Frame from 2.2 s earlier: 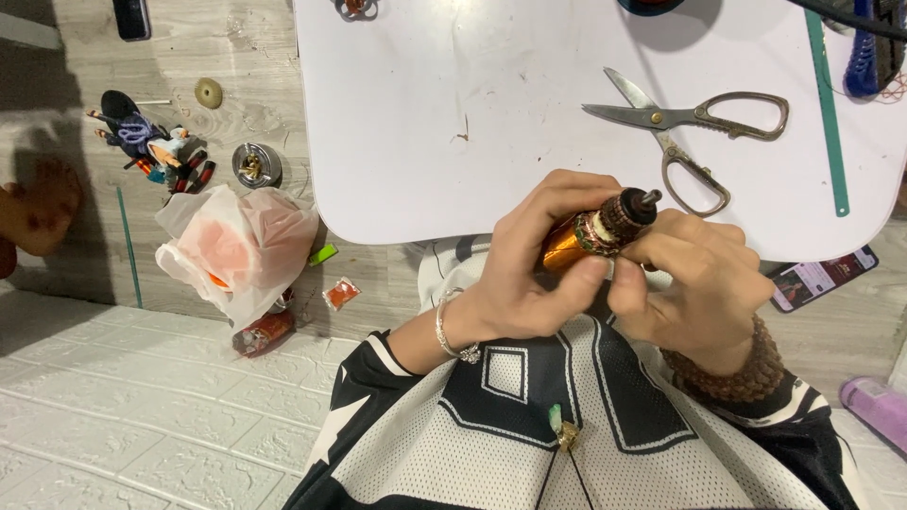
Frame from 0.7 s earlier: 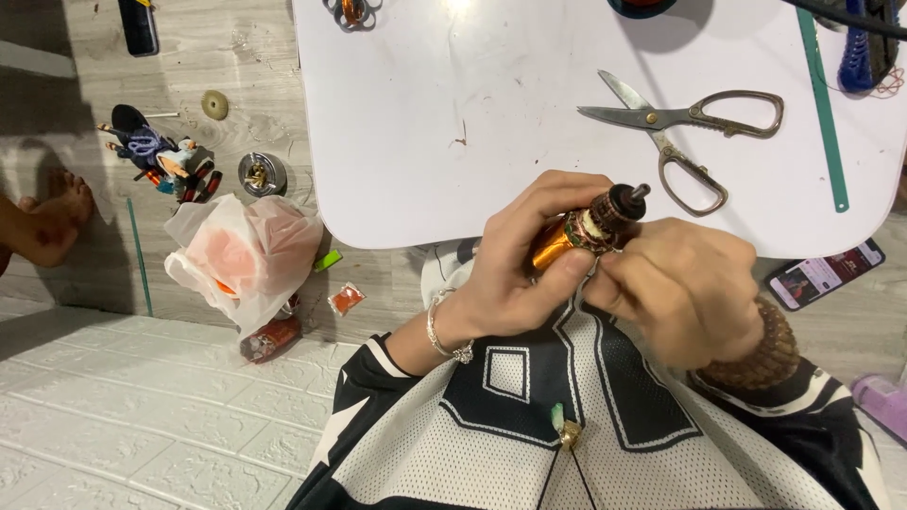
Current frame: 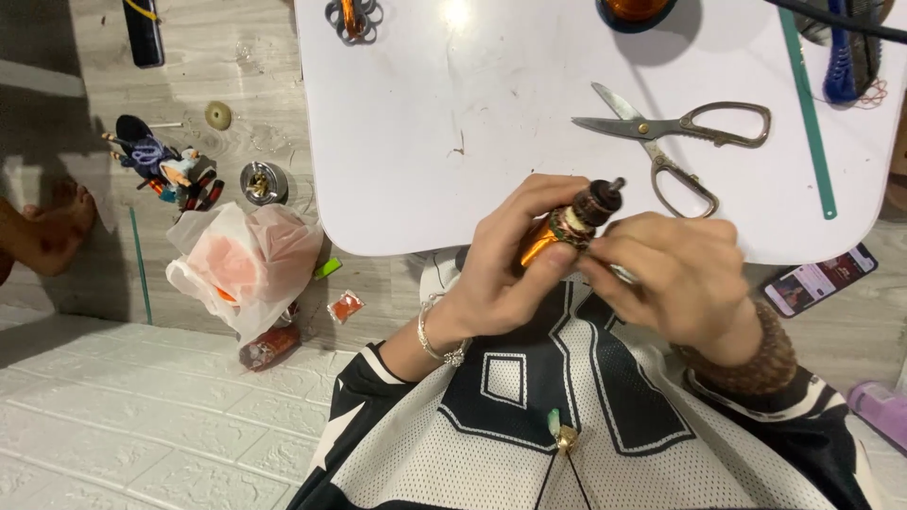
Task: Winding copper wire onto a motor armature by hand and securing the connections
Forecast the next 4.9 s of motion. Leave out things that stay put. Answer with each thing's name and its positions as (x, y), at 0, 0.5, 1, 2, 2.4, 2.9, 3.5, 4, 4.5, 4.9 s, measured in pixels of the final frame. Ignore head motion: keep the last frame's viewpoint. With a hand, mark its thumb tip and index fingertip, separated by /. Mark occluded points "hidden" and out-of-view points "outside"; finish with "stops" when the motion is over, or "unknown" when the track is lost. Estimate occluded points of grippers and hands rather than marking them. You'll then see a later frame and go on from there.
copper-wound motor armature: (570, 225) (501, 214) (499, 204) (503, 195) (502, 213) (556, 201) (476, 173) (509, 176) (514, 180) (525, 179)
left hand: (564, 248)/(582, 194) (495, 226)/(511, 182) (468, 217)/(515, 168) (490, 223)/(492, 160) (496, 243)/(493, 187) (500, 230)/(502, 216) (463, 177)/(492, 149) (490, 178)/(520, 159) (504, 190)/(530, 175) (528, 200)/(535, 164)
right hand: (577, 258)/(599, 239) (639, 232)/(646, 235) (568, 245)/(570, 241) (521, 224)/(540, 204) (506, 235)/(516, 189) (527, 219)/(548, 185) (500, 226)/(503, 185) (554, 203)/(560, 184) (532, 204)/(535, 188) (545, 186)/(541, 187)

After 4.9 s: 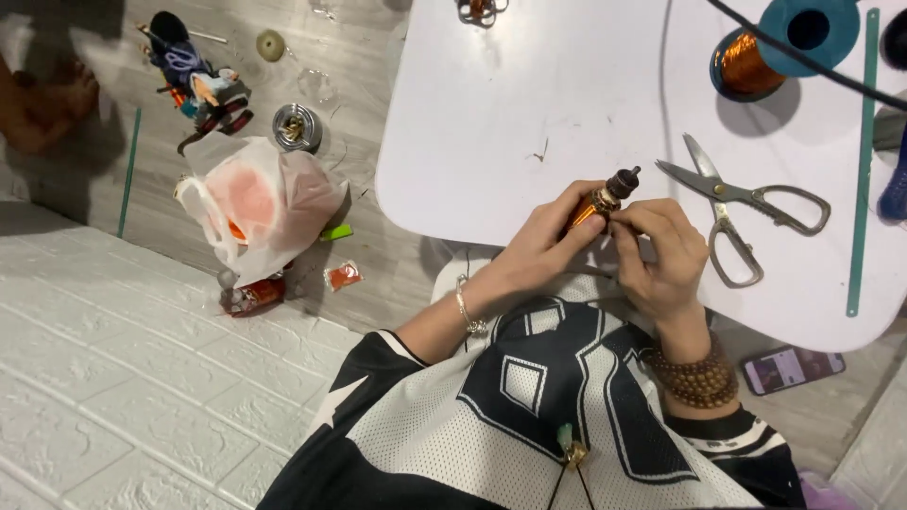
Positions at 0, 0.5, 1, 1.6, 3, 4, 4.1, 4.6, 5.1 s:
copper-wound motor armature: (601, 203) (609, 209) (607, 210) (613, 212) (629, 229) (634, 235) (636, 234) (643, 238) (643, 242)
left hand: (600, 223)/(612, 191) (589, 218)/(613, 196) (599, 227)/(614, 193) (618, 233)/(618, 199) (613, 238)/(631, 214) (625, 244)/(633, 222) (624, 242)/(636, 222) (629, 247)/(639, 223) (632, 250)/(645, 225)
right hand: (618, 214)/(614, 213) (627, 221)/(624, 221) (631, 224)/(628, 224) (646, 228)/(646, 232) (633, 255)/(643, 249) (643, 259)/(650, 253) (645, 259)/(653, 253) (651, 263)/(669, 257) (653, 265)/(700, 212)

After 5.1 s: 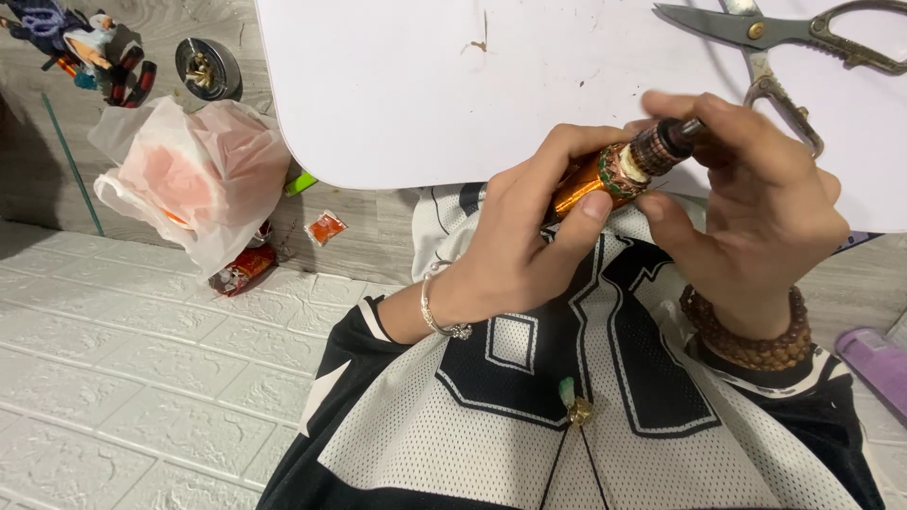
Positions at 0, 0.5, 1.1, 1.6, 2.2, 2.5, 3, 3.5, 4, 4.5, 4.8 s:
copper-wound motor armature: (624, 170) (624, 176) (623, 179) (633, 183) (635, 191) (636, 199) (644, 202) (649, 197) (645, 194) (653, 191) (655, 193)
left hand: (605, 192)/(627, 136) (615, 202)/(637, 137) (616, 203)/(637, 140) (620, 208)/(632, 151) (625, 217)/(636, 156) (628, 226)/(638, 160) (634, 232)/(644, 162) (643, 226)/(650, 159) (634, 216)/(644, 163) stops
right hand: (645, 193)/(714, 100) (644, 201)/(701, 114) (644, 202)/(705, 122) (645, 220)/(651, 219) (637, 220)/(649, 223) (634, 232)/(655, 232) (635, 250)/(644, 243) (656, 232)/(698, 210) (683, 227)/(696, 204) (681, 222)/(687, 215) (675, 229)/(687, 220)

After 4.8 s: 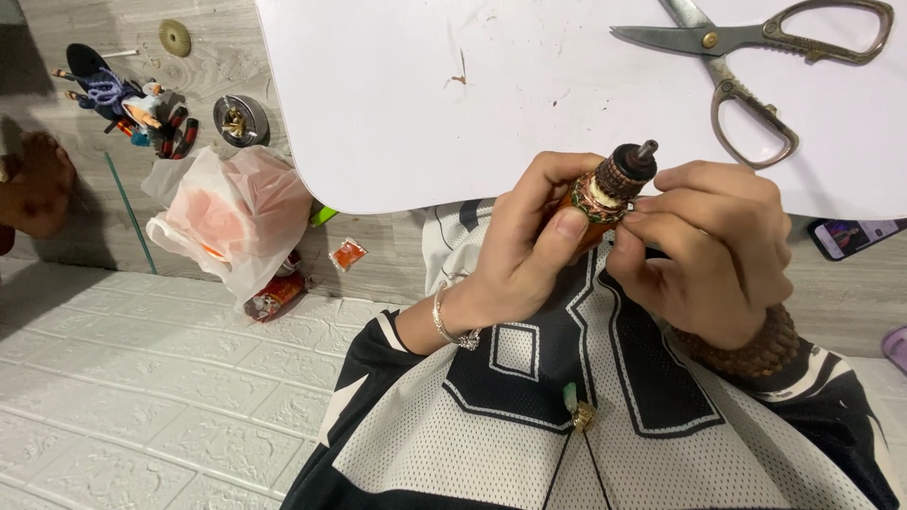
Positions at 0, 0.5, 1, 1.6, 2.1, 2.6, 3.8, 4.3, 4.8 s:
copper-wound motor armature: (604, 195) (603, 197) (588, 200) (589, 204) (593, 208) (584, 212) (574, 217) (576, 215) (596, 206)
left hand: (577, 217)/(599, 169) (573, 213)/(606, 169) (586, 234)/(610, 175) (590, 234)/(611, 185) (585, 240)/(617, 187) (573, 247)/(613, 193) (566, 249)/(602, 208) (577, 253)/(604, 202) (587, 239)/(625, 185)
right hand: (621, 226)/(636, 218) (622, 227)/(634, 218) (600, 235)/(625, 220) (602, 239)/(626, 228) (612, 243)/(630, 230) (602, 238)/(619, 235) (593, 252)/(609, 239) (594, 247)/(615, 234) (629, 261)/(636, 229)

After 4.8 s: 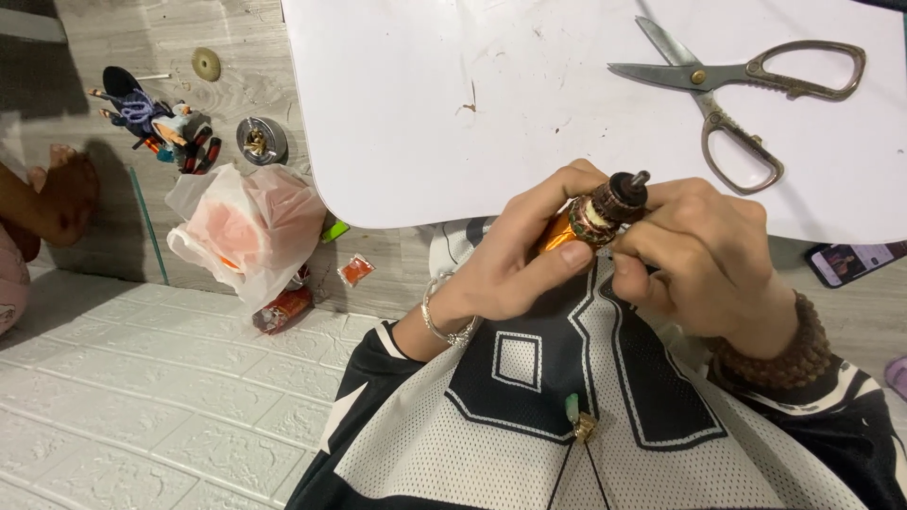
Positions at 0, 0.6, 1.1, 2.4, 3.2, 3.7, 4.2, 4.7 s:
copper-wound motor armature: (592, 218) (591, 214) (595, 215) (605, 232) (607, 233) (601, 222) (598, 230) (602, 232)
left hand: (584, 246)/(619, 202) (593, 241)/(621, 170) (592, 247)/(618, 169) (599, 270)/(630, 182) (607, 263)/(634, 183) (599, 253)/(620, 179) (596, 261)/(625, 187) (599, 264)/(631, 189)
right hand: (622, 269)/(629, 242) (625, 251)/(639, 241) (610, 252)/(614, 238) (619, 255)/(623, 253) (639, 260)/(641, 246) (623, 255)/(647, 254) (610, 252)/(633, 240) (614, 256)/(633, 250)

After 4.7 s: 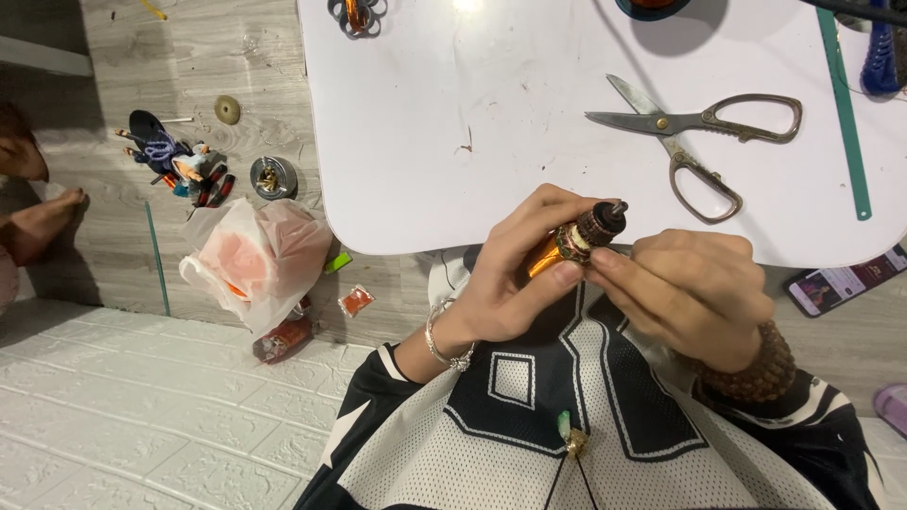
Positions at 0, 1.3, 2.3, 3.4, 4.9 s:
copper-wound motor armature: (575, 241) (586, 250) (578, 252) (584, 259) (584, 261)
left hand: (573, 267)/(598, 206) (577, 276)/(607, 218) (583, 283)/(623, 229) (590, 286)/(629, 215) (583, 292)/(598, 229)
right hand: (589, 265)/(603, 258) (598, 298)/(612, 272) (596, 282)/(610, 277) (599, 283)/(614, 277) (614, 287)/(618, 279)

